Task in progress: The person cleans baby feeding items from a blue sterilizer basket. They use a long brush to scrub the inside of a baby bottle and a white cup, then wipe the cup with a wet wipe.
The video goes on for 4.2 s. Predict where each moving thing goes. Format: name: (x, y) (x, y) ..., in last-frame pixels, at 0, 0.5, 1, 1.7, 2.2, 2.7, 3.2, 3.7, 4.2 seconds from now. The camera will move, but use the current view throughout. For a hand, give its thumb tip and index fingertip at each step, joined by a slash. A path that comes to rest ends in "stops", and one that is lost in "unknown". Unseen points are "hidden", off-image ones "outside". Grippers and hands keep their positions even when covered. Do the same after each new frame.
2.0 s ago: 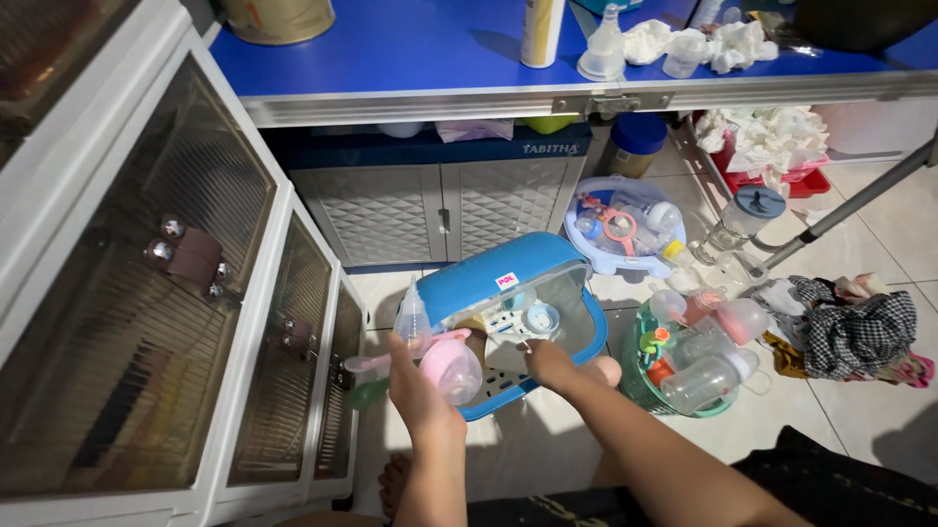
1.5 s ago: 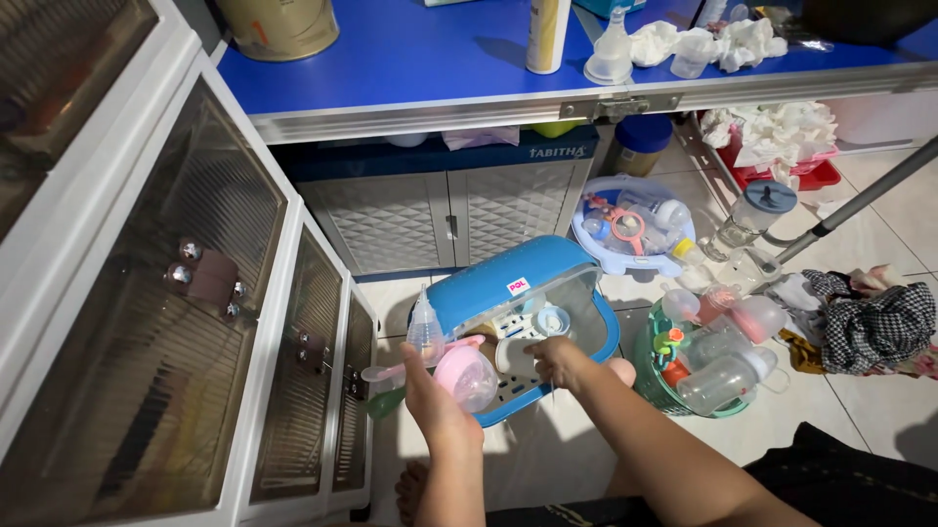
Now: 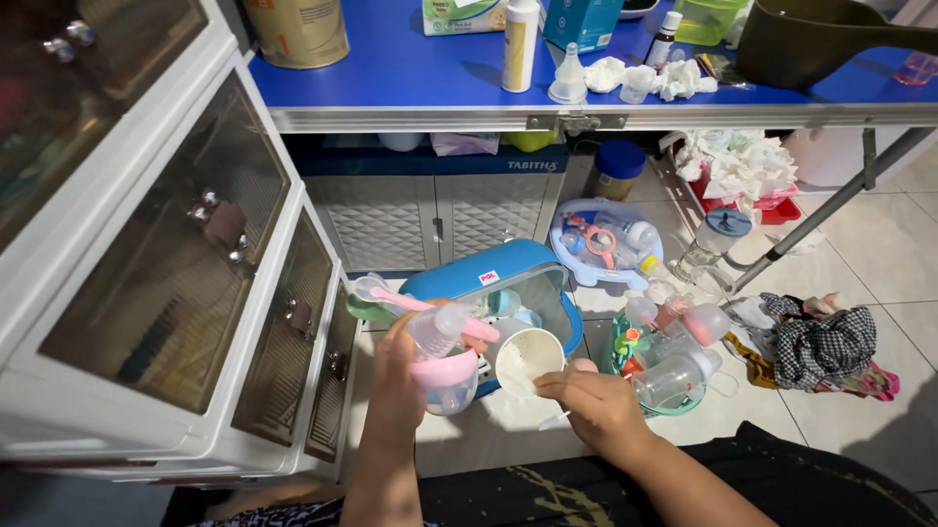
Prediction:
bunch of baby feeding items (pink-rimmed cap, clear feeder, spoons): (437, 348) (413, 326) (430, 328) (439, 335) (439, 334) (389, 319) (398, 316) stops
white paper cup: (528, 362) (518, 346) (519, 349) (524, 348) (525, 338) (579, 272) (471, 49) (462, 63) (462, 63)
long thin white brush: (564, 414) (568, 406) (571, 410) (555, 412) (567, 415) (620, 332) (488, 60) outside (632, 28)
left hand: (398, 333)/(455, 313) (409, 341)/(386, 305) (399, 304)/(439, 294) (399, 310)/(449, 316) (399, 310)/(449, 315) (349, 310)/(392, 303) (361, 299)/(403, 293) stops
right hand: (565, 388)/(543, 392) (563, 381)/(540, 381) (563, 384)/(544, 385) (569, 386)/(524, 374) (561, 379)/(545, 364) (599, 303)/(594, 301) (485, 68)/(478, 52) outside (620, 29)/(617, 38)

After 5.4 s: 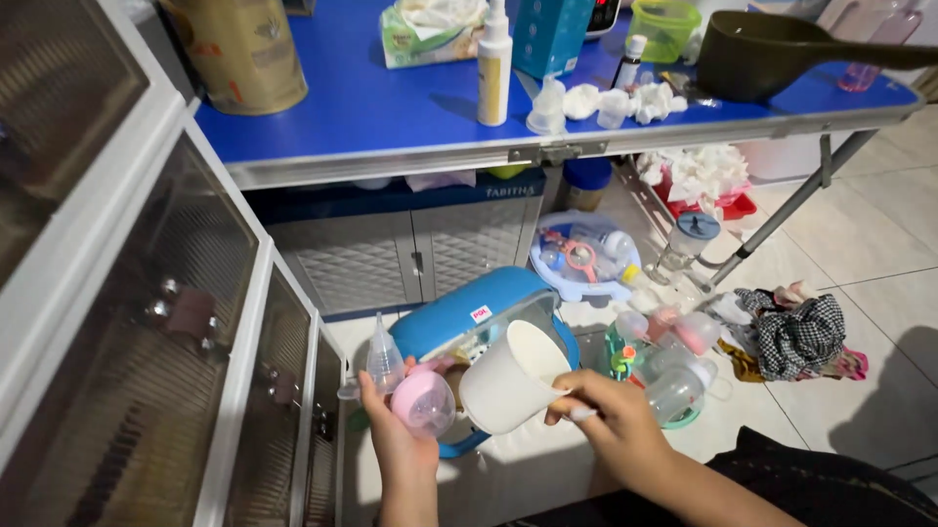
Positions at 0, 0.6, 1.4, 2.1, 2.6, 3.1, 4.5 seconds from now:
bunch of baby feeding items (pink-rimmed cap, clear feeder, spoons): (403, 385) (420, 385) (480, 402) (491, 406) (489, 409) (508, 409) (507, 415)
white paper cup: (514, 378) (556, 357) (540, 363) (551, 359) (549, 357) (565, 360) (561, 358)
long thin white brush: (583, 414) (642, 366) (597, 383) (605, 378) (603, 369) (621, 376) (621, 353)
left hand: (361, 374)/(411, 365) (376, 373)/(425, 358) (448, 374)/(463, 353) (462, 380)/(500, 369) (457, 385)/(493, 370) (497, 425)/(511, 367) (488, 421)/(508, 383)
right hand: (562, 400)/(553, 402) (609, 365)/(597, 372) (552, 402)/(565, 386) (554, 393)/(567, 369) (583, 364)/(587, 385) (586, 373)/(572, 349) (611, 357)/(603, 380)

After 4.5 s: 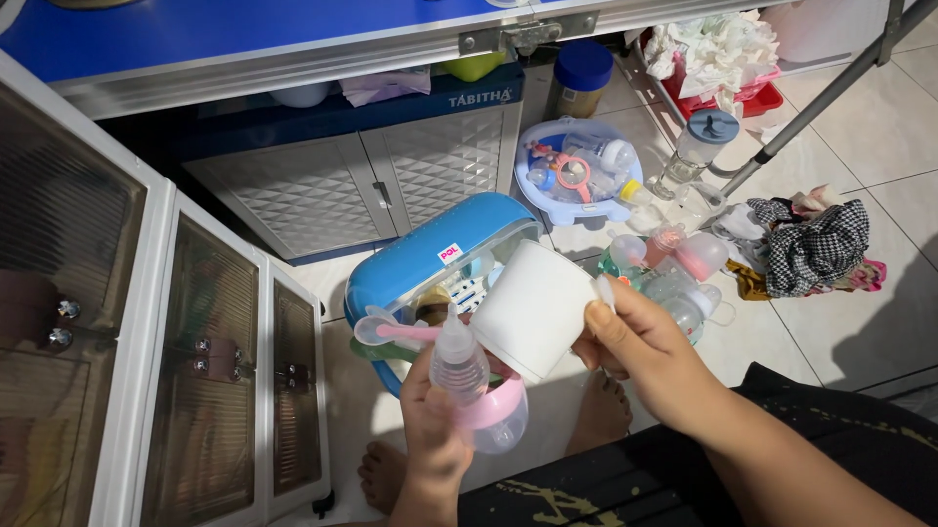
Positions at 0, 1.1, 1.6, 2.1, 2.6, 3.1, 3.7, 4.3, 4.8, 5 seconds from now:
bunch of baby feeding items (pink-rimmed cap, clear feeder, spoons): (467, 382) (476, 385) (481, 385) (469, 378) (475, 387) (479, 390) (460, 379) (453, 377) (451, 367) (453, 368)
white paper cup: (535, 309) (540, 310) (544, 310) (536, 304) (547, 339) (549, 343) (525, 337) (513, 337) (510, 335) (513, 327)
long thin white brush: (607, 302) (611, 305) (618, 326) (618, 317) (609, 370) (612, 379) (596, 332) (590, 346) stops
left hand: (440, 397)/(473, 339) (461, 397)/(473, 330) (471, 400)/(491, 343) (442, 396)/(466, 323) (450, 402)/(486, 325) (452, 405)/(476, 334) (430, 373)/(465, 326) (417, 368)/(460, 326) (413, 355)/(451, 318) (413, 356)/(436, 313)
right hand: (594, 308)/(585, 334) (586, 315)/(584, 330) (579, 311)/(583, 320) (579, 346)/(584, 319) (582, 466)/(592, 337) (606, 462)/(587, 331) (581, 332)/(565, 297) (565, 343)/(527, 281) (559, 334)/(527, 286) (562, 320)/(533, 291)

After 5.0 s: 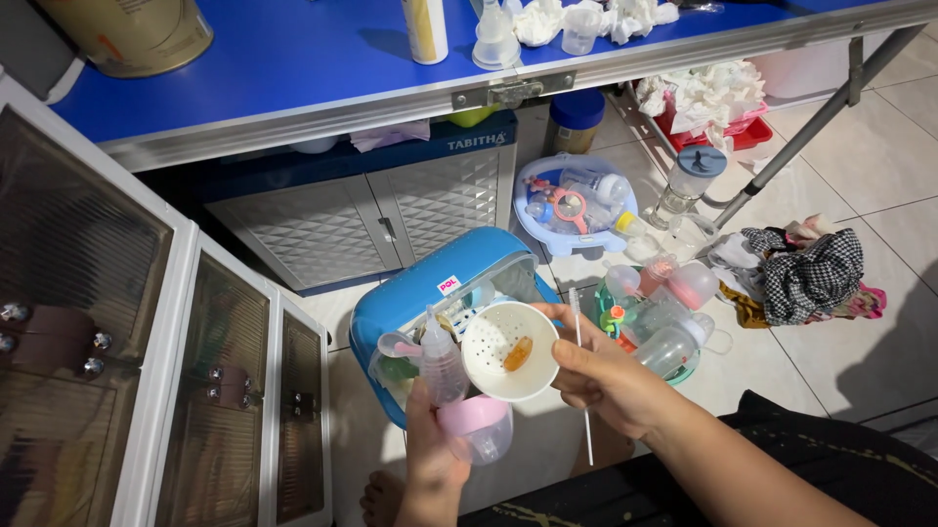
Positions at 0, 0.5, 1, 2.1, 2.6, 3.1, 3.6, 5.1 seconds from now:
bunch of baby feeding items (pink-rimmed cap, clear feeder, spoons): (454, 392) (439, 366) (428, 359) (471, 386) (480, 370) (446, 355) (433, 357) (433, 367)
white paper cup: (510, 351) (515, 152) outside (735, 209) (692, 224) (674, 230) (666, 231) (624, 230)
long thin white brush: (582, 372) (609, 139) hidden (747, 290) (714, 306) (700, 316) (697, 315) (661, 309)
small orange piece: (517, 354) (530, 167) hidden (509, 4) stops
left hand: (416, 380)/(438, 339) (400, 354)/(449, 329) (384, 346)/(433, 326) (450, 363)/(486, 360) (463, 350)/(498, 349) (462, 338)/(467, 347) (492, 383)/(463, 373) (466, 379)/(442, 384)
right hand: (555, 345)/(530, 317) (536, 161)/(576, 122) outside (801, 209)/(753, 242) (753, 220)/(720, 262) (727, 224)/(696, 256) (720, 223)/(690, 257) (669, 222)/(656, 251)

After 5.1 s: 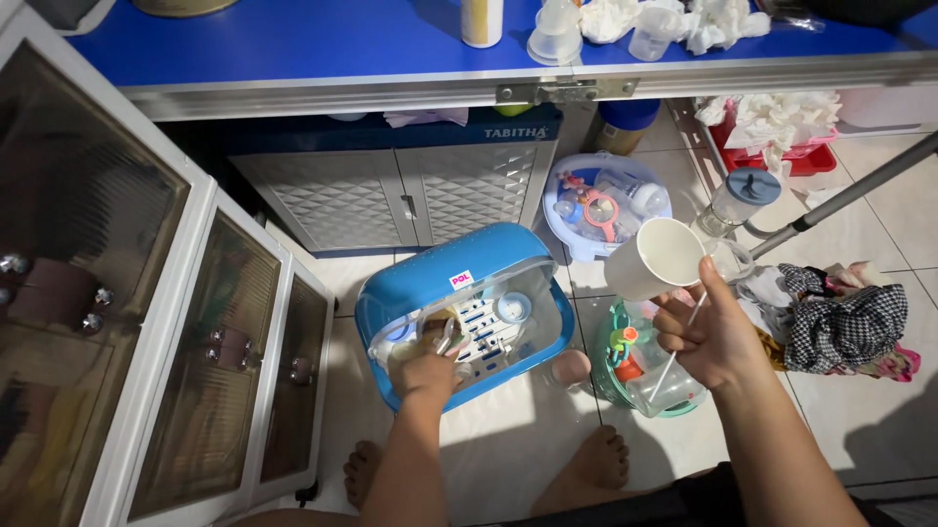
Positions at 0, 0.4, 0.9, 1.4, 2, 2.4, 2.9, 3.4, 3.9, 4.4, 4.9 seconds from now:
bunch of baby feeding items (pink-rimmed cap, clear feeder, spoons): (432, 351) (420, 369) (425, 381) stops
white paper cup: (654, 258) (585, 299) (523, 341) (419, 358) (369, 353) (349, 294) (312, 277) (325, 276) (323, 279) (279, 289) (274, 294)
long thin white brush: (677, 348) (637, 373) (603, 405) (548, 333) (452, 330) hidden hidden hidden hidden hidden hidden
purple wet wipes pack: (425, 117) (425, 117) (425, 117) (425, 117) (425, 117) (425, 117) (428, 129) (430, 141) (432, 152) (430, 255) (279, 32)
left hand: (463, 370)/(438, 370) (489, 373)/(466, 353) (543, 384)/(495, 316) (449, 393)/(415, 344) (402, 382)/(363, 343) (383, 316)/(341, 288) (340, 287)/(309, 274) (352, 289)/(322, 274) (348, 294)/(318, 275) (309, 301)/(276, 288) (305, 301)/(266, 293)
right hand: (705, 260)/(684, 285) (619, 288)/(616, 305) (581, 322)/(554, 328) (560, 329)/(548, 332) (464, 358)/(447, 325) (485, 301)/(522, 304) (427, 164)/(433, 158) (463, 88)/(454, 89) (451, 171)/(467, 161) (496, 264)/(479, 238) (397, 27)/outside

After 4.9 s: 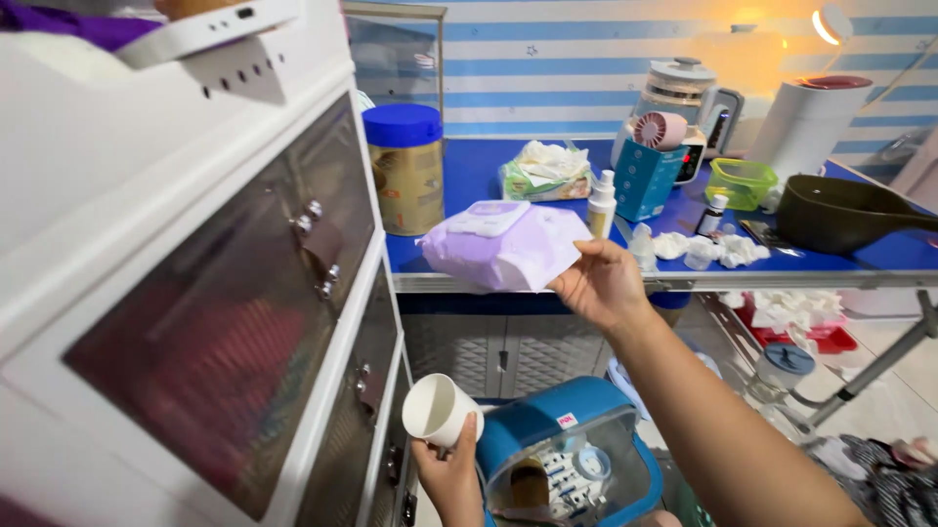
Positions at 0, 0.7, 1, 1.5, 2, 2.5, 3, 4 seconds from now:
purple wet wipes pack: (506, 246) (471, 256) stops
right hand: (577, 247)/(549, 229) (531, 209)/(526, 200) (478, 261)/(464, 247) (476, 199)/(483, 219) (471, 237)/(467, 238) (473, 243)/(497, 238) (466, 203)/(470, 224) (471, 240)/(485, 247)

